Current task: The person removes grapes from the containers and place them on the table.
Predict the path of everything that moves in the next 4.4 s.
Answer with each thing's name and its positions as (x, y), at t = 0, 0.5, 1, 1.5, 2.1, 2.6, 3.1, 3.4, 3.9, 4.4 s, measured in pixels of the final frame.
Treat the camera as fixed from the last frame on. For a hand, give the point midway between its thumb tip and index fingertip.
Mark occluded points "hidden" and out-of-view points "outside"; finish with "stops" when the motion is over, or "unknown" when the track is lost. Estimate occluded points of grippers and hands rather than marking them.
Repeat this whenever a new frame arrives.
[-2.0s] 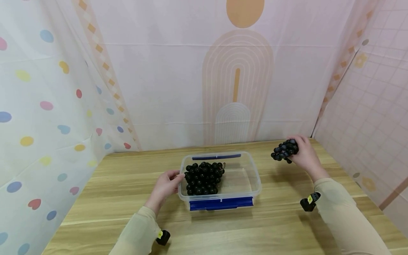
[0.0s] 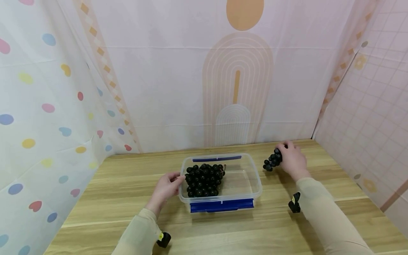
elongated bunch of blue-black grapes: (280, 157) (280, 158) (283, 159) (285, 160) (286, 162) stops
right hand: (269, 154) (271, 154) (274, 153) (276, 154) (279, 154) (279, 154) (278, 156) (278, 158) stops

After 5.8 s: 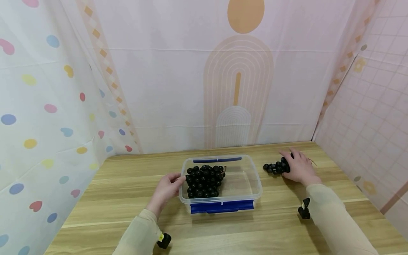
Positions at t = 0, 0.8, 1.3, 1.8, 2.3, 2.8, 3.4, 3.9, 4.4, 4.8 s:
right hand: (271, 162) (267, 162) (264, 160) (261, 159) (260, 157) (260, 157) (255, 155) (250, 154) (246, 153) (241, 154)

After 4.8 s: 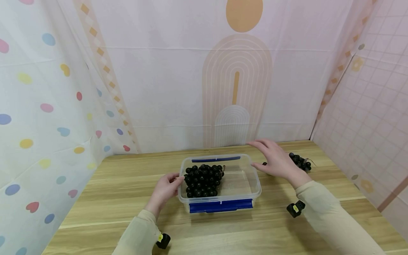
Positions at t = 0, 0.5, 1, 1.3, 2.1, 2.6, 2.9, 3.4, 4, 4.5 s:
right hand: (240, 153) (232, 157) (226, 161) (222, 164) (215, 166) (208, 168) (207, 168) (205, 169) (208, 171) (205, 168)

